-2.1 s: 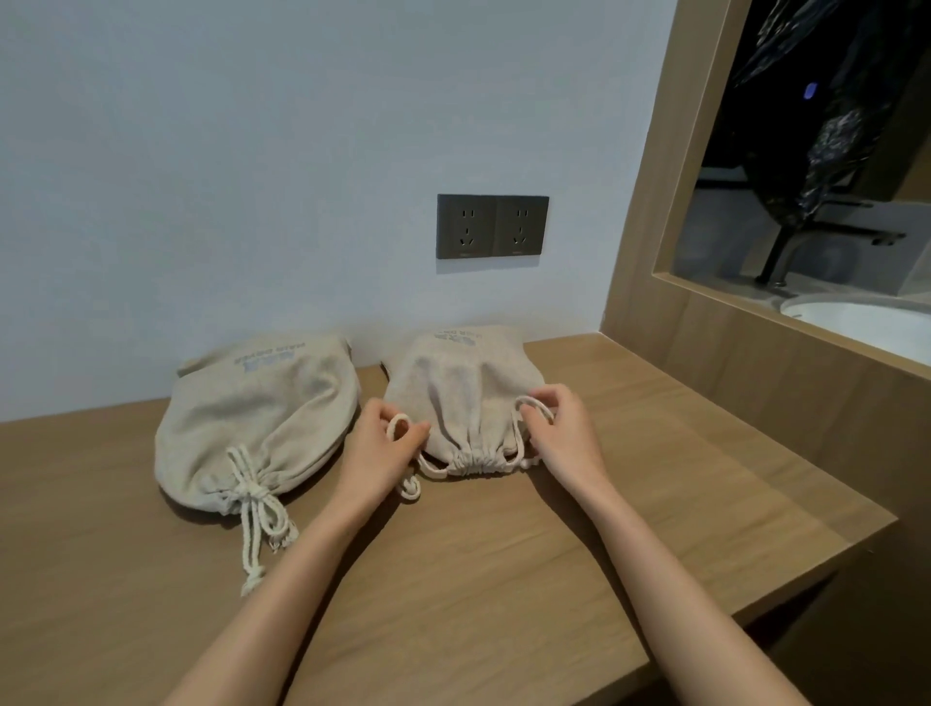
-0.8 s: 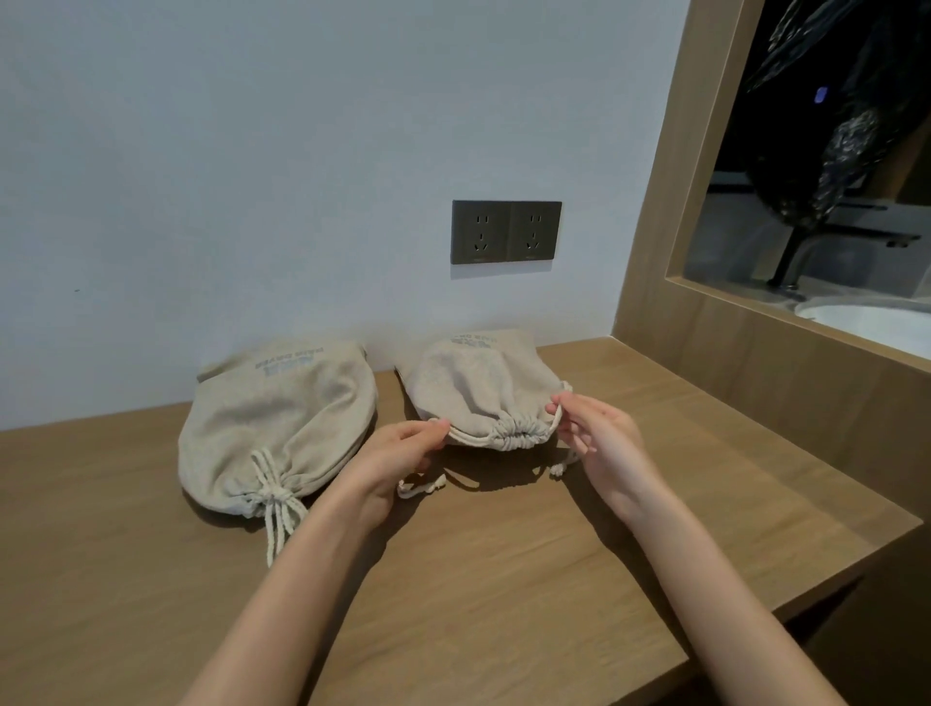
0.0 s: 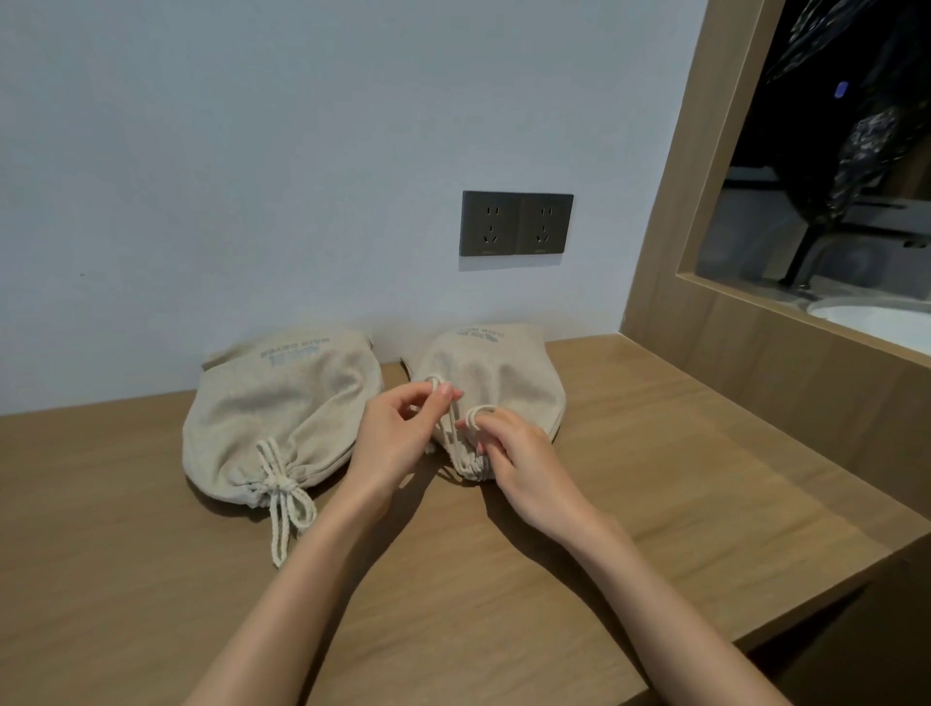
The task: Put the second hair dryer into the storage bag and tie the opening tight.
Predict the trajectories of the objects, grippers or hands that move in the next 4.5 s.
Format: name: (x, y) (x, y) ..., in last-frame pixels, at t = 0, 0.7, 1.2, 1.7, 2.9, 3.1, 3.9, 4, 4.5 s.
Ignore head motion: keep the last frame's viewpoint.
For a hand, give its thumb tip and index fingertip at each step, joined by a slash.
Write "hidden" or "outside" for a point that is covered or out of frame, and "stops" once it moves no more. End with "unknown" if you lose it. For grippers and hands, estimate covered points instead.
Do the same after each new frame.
left hand: (446, 382)/(464, 390) (468, 394)/(480, 409) (452, 392)/(451, 413) (448, 375)/(427, 427) (460, 391)/(441, 442) (475, 470)/(446, 511) (501, 434)/(524, 415) (502, 435)/(515, 429) (494, 428)/(490, 433)
right hand: (480, 433)/(473, 451) (454, 453)/(446, 486) (480, 426)/(476, 475) (467, 445)/(458, 446) (502, 425)/(484, 423) (510, 451)/(503, 435) (505, 427)/(518, 417) (502, 428)/(512, 421) (577, 431)/(570, 436)

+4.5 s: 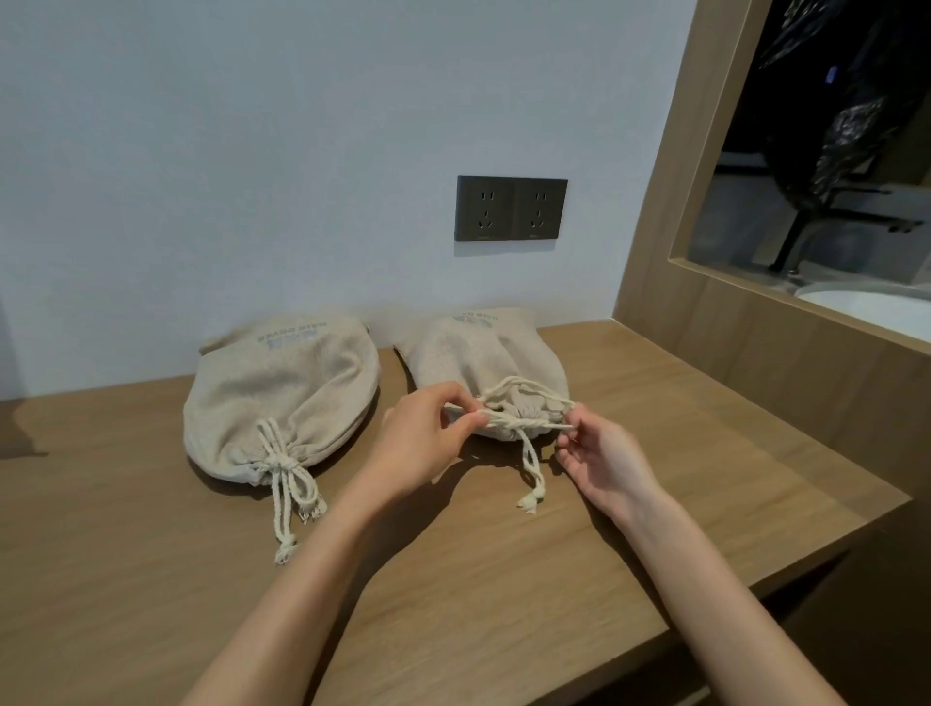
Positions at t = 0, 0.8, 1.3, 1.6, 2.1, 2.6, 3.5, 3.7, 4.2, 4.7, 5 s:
left hand: (490, 407)/(486, 412) (473, 400)/(472, 426) (514, 428)/(514, 450) (508, 414)/(515, 424) (503, 434)/(495, 440) (494, 462)/(481, 470) (540, 397)/(557, 400) (544, 391)/(552, 395) (544, 408)/(564, 403) (473, 402)/(471, 406) (481, 395)/(486, 405)
right hand: (570, 410)/(564, 415) (592, 404)/(589, 405) (514, 439)/(498, 434) (493, 453)/(479, 447) (516, 427)/(528, 470) (532, 433)/(519, 438) (557, 422)/(564, 426) (569, 410)/(569, 401) (550, 409)/(561, 409) (534, 407)/(536, 417) (539, 412)/(533, 412)

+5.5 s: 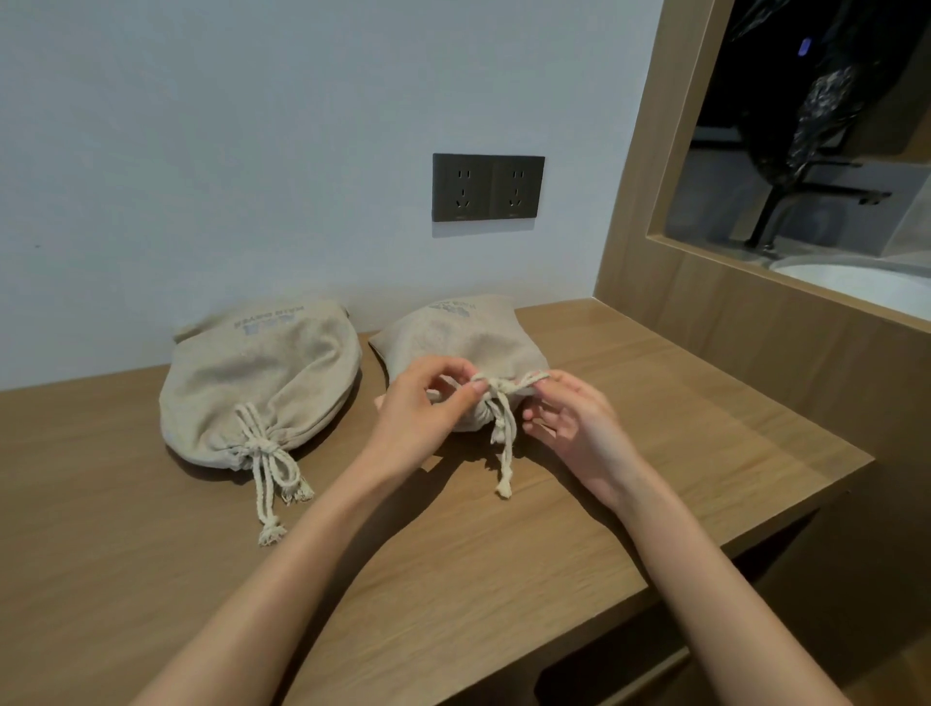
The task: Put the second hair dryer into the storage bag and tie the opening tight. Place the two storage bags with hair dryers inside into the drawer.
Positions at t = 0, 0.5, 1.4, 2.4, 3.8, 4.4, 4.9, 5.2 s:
beige drawstring storage bag: (465, 346) (469, 346) (463, 353) (466, 368) (476, 363) (647, 471) outside outside
left hand: (486, 380)/(486, 380) (409, 393)/(429, 376) (474, 381)/(448, 408) (425, 344)/(392, 323) (462, 317)/(421, 276) (619, 440)/(551, 358) outside/(807, 633) outside
right hand: (525, 387)/(515, 384) (536, 388)/(517, 385) (514, 392)/(509, 398) (503, 329)/(516, 323) (507, 330)/(535, 304) (702, 427)/(733, 368) outside/(930, 609) outside

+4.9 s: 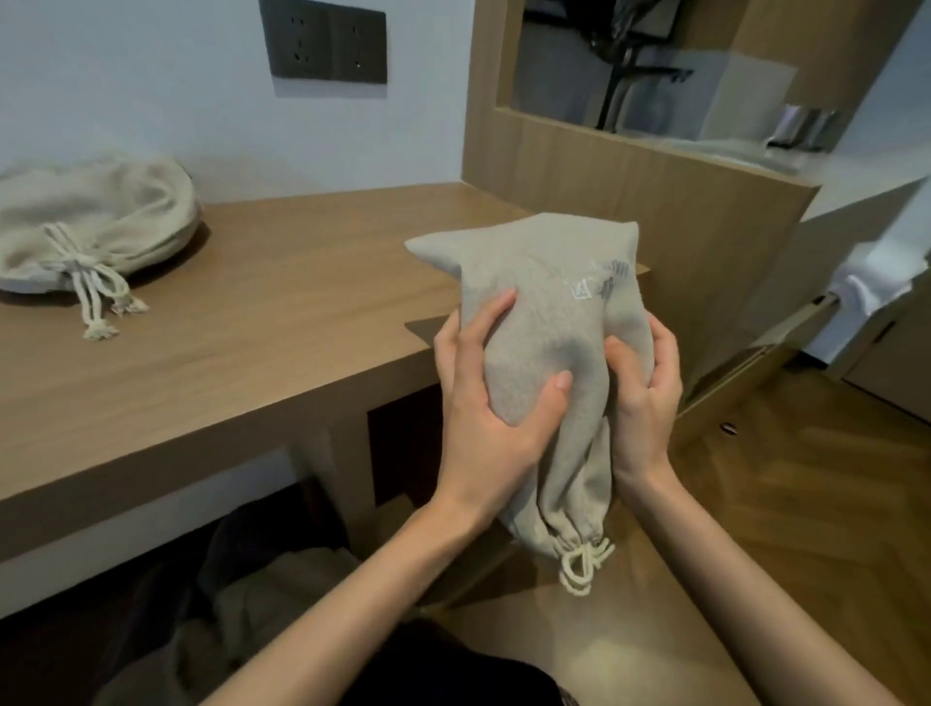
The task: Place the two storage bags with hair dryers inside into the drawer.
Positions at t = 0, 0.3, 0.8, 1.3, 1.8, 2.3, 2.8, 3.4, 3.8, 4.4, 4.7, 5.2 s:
beige drawstring storage bag: (553, 357) (596, 447) (533, 492) (460, 501) (441, 484) (426, 474) (400, 470) (402, 454) stops
left hand: (567, 373)/(509, 296) (615, 480)/(567, 396) (552, 526)/(506, 450) (464, 501)/(427, 463) (427, 498)/(405, 477) (470, 553)/(446, 503) (435, 512)/(418, 472) (438, 486)/(427, 452) (464, 467)/(465, 427) (359, 335)/(372, 290) (156, 228)/(169, 185) (18, 202)/outside
right hand: (609, 339)/(623, 310) (641, 426)/(650, 402) (559, 470)/(568, 451) (477, 480)/(483, 469) (454, 463)/(459, 445) (471, 495)/(460, 486) (437, 467)/(422, 445) (464, 456)/(451, 436) (505, 460)/(488, 438) (445, 329)/(424, 304) (295, 243)/(269, 213) (117, 217)/(129, 173)

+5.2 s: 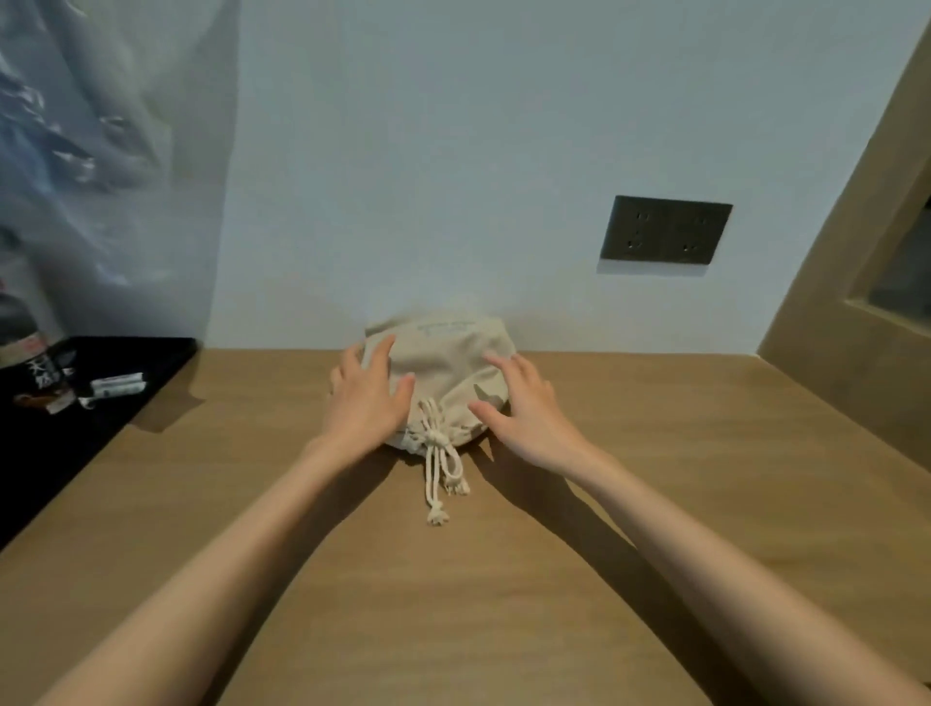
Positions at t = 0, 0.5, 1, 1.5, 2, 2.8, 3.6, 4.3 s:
beige drawstring bag with silver lettering: (441, 378) (443, 385) (489, 423) (505, 442) (508, 443) (659, 541) outside outside
left hand: (410, 373)/(390, 335) (412, 400)/(389, 344) (475, 444)/(445, 386) (511, 382)/(430, 351) (510, 387)/(437, 346) (772, 616)/(635, 466) outside outside/(709, 695)
right hand: (469, 398)/(483, 353) (450, 406)/(496, 326) (523, 459)/(565, 352) (543, 391)/(580, 355) (551, 391)/(586, 361) (841, 601)/(896, 523) outside outside

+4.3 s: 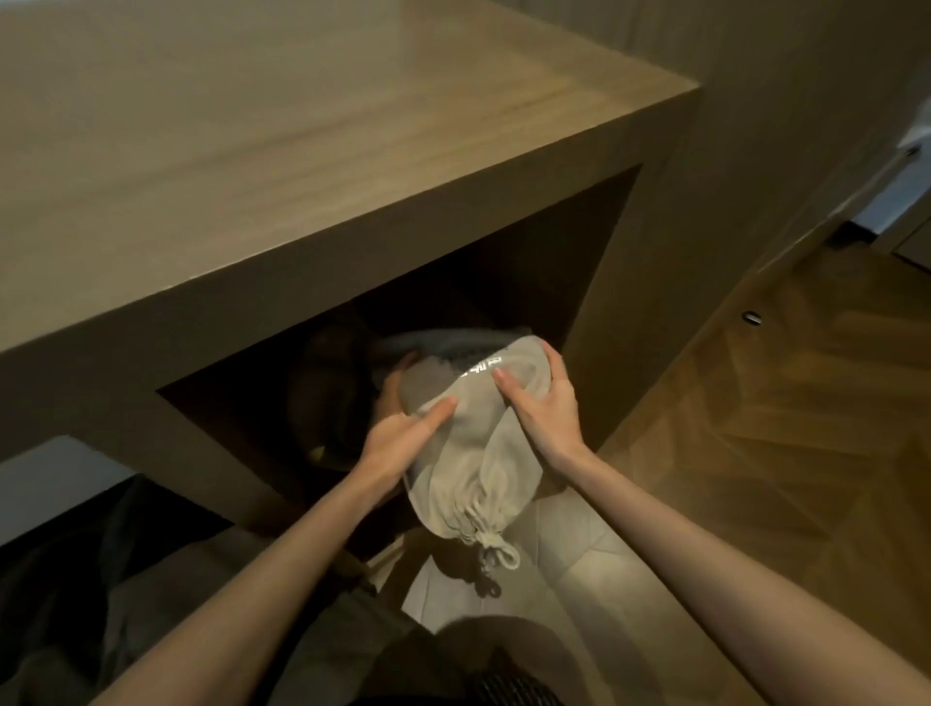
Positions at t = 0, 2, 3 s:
beige drawstring bag with silver lettering: (473, 429) (440, 343) (443, 331)
left hand: (452, 391)/(406, 360) (391, 423)/(384, 401) (396, 419)/(388, 423)
right hand: (498, 373)/(530, 337) (428, 341)/(424, 303) (441, 370)/(435, 332)

